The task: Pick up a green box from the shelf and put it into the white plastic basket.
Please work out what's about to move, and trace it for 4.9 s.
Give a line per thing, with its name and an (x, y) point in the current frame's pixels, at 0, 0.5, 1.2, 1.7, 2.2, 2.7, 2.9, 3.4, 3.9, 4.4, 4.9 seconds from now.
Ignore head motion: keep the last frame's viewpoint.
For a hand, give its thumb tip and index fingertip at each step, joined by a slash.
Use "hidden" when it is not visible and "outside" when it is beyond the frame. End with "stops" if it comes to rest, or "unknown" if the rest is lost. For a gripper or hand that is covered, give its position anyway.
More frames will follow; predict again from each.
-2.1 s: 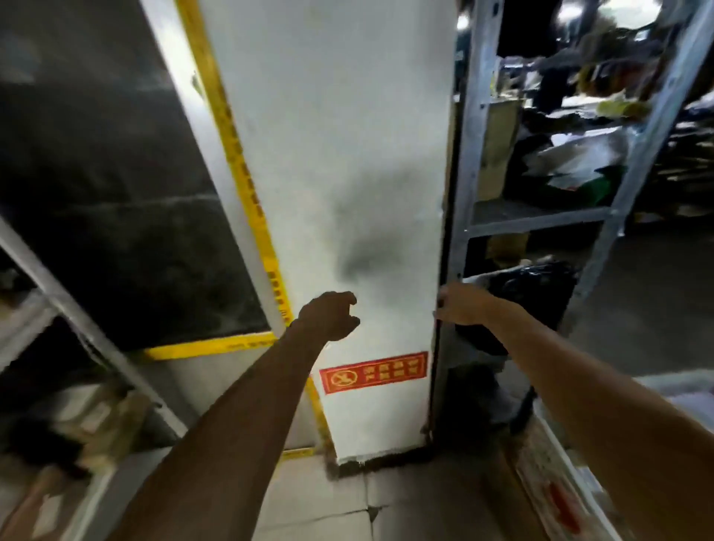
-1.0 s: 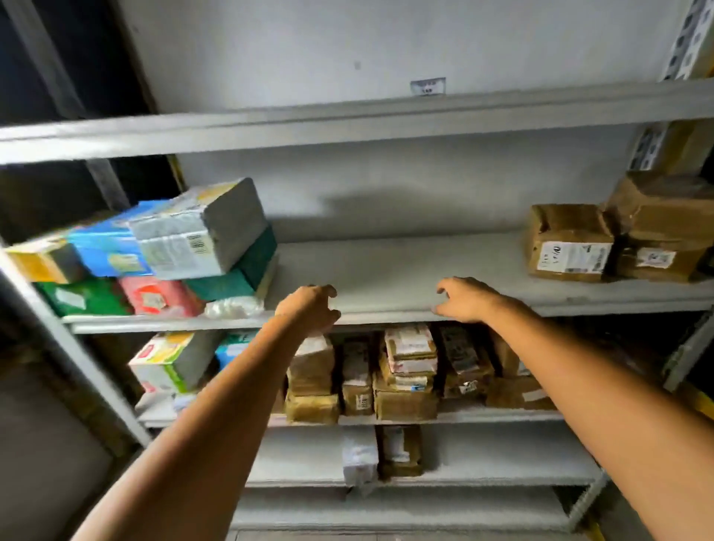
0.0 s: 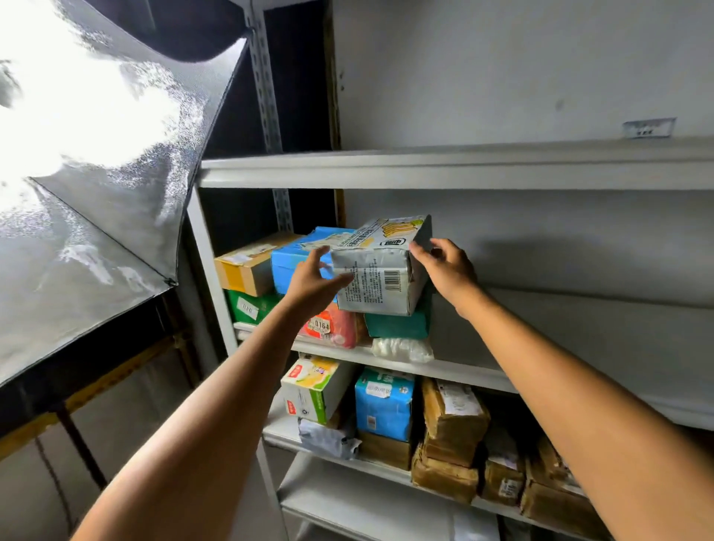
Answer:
white printed carton: (383, 264) (395, 268) (472, 279) (573, 300) (672, 329) outside outside outside (690, 340) outside outside
left hand: (351, 274)/(328, 246) (371, 280)/(352, 249) (456, 295)/(434, 259) (555, 318)/(528, 276) (639, 356)/(610, 301) (693, 372)/(665, 302) outside/(691, 302) outside/(689, 301) (655, 369)/(633, 310) (677, 349)/(653, 294) outside
right hand: (409, 241)/(425, 240) (430, 248)/(424, 252) (523, 276)/(519, 267) (633, 329)/(647, 290) outside outside outside outside outside outside outside

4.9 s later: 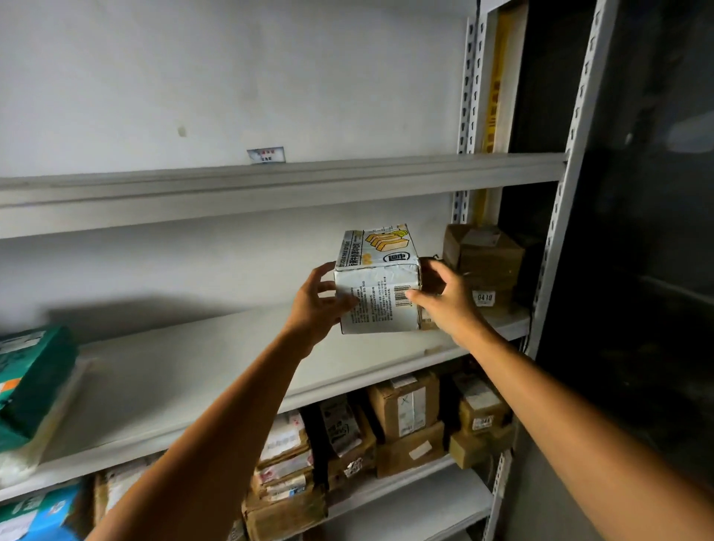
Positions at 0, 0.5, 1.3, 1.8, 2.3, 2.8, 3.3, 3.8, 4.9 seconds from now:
white printed carton: (378, 279) (415, 248) (427, 246) (429, 254) stops
teal green box: (31, 382) (31, 382) (31, 382) (31, 382) (31, 382) (31, 382) (22, 389) (34, 357) (328, 357)
left hand: (355, 303)/(339, 267) (397, 268)/(382, 241) (407, 267)/(394, 241) (360, 303)/(351, 288) (84, 396)/(77, 369) outside outside outside (287, 450)/(276, 393)
right hand: (404, 294)/(421, 262) (441, 262)/(451, 238) (455, 268)/(465, 248) (435, 297)/(436, 283) (236, 355)/(248, 326) (28, 411)/(60, 372) outside/(34, 373) outside/(36, 357) (338, 420)/(350, 373)

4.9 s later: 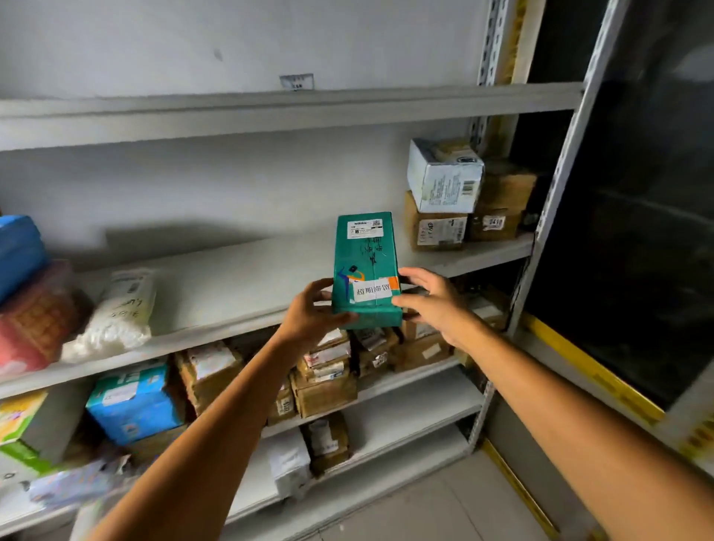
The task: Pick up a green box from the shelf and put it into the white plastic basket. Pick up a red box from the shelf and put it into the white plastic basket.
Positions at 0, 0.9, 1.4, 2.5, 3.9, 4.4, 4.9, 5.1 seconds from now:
teal green box: (366, 269) (591, 363) (705, 435) outside hidden hidden hidden hidden
left hand: (353, 320)/(337, 284) (573, 405)/(561, 370) (642, 453)/(645, 421) outside unknown
right hand: (391, 299)/(397, 269) (636, 430)/(648, 392) outside outside unknown

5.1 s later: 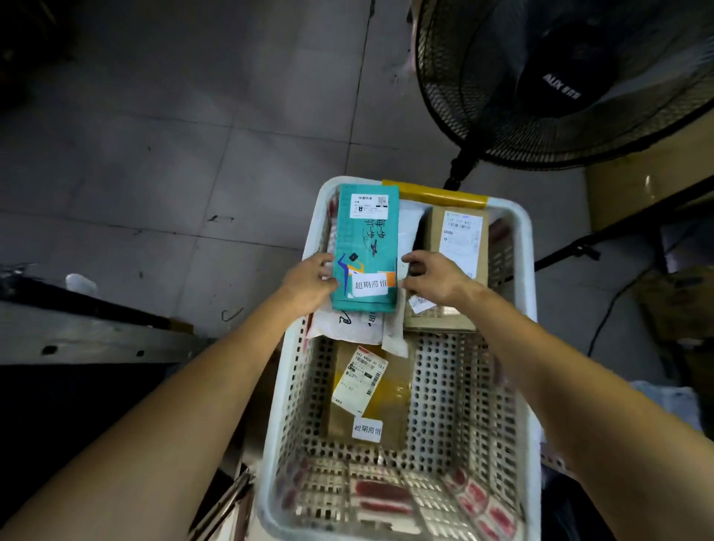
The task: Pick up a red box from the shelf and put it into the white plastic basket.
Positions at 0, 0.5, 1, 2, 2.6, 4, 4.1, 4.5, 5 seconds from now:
left hand: (336, 282)/(335, 256) (296, 247)/(291, 212) outside unknown
right hand: (398, 283)/(400, 257) (433, 248)/(430, 206) outside/(130, 455) unknown

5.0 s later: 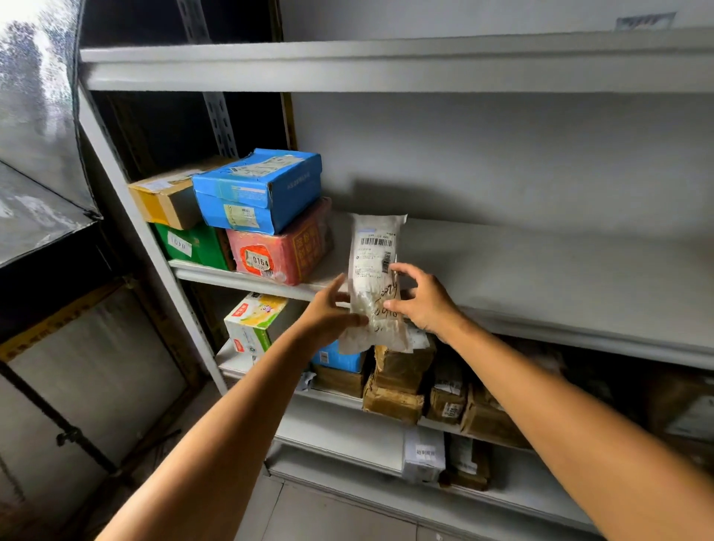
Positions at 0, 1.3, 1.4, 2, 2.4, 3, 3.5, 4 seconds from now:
small white plastic mailer bag: (375, 283) outside outside outside outside (690, 280) stops
left hand: (366, 322)/(350, 278) (692, 377)/(670, 315) outside/(697, 308) outside/(713, 297) (692, 301)/(695, 267) (675, 289)/(681, 270) (638, 268)/(640, 253) (523, 275)/(519, 255)
right hand: (380, 310)/(386, 267) outside outside outside outside (704, 288)/outside outside (628, 285)/(629, 262)

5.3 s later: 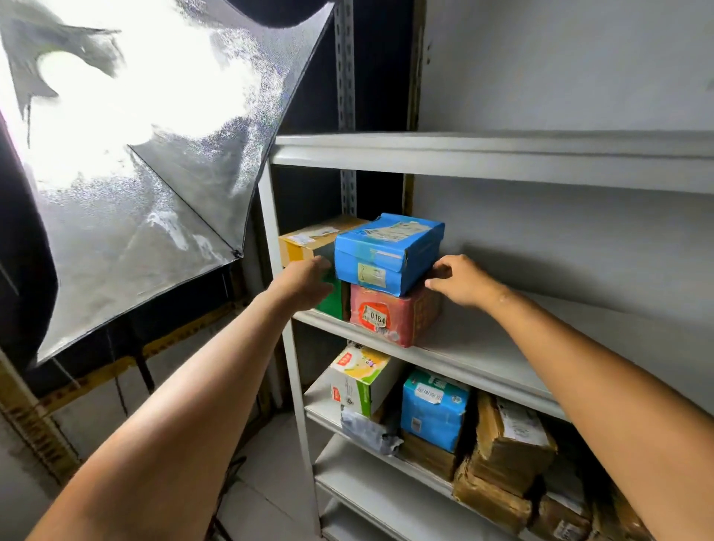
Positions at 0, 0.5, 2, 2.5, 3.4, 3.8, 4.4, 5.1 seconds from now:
blue shoebox: (389, 253) (389, 254) (429, 260) (501, 278) (591, 337) (605, 343) (612, 362) (604, 353)
left hand: (328, 284)/(330, 266) (349, 268)/(341, 244) (402, 278)/(401, 266) (488, 308)/(475, 287) (623, 386)/(564, 348) (643, 409)/(573, 356) (674, 416)/(591, 366) (638, 396)/(576, 357)
right hand: (426, 283)/(430, 270) (405, 247)/(413, 247) (463, 279)/(477, 258) (562, 316)/(570, 287) outside outside outside outside

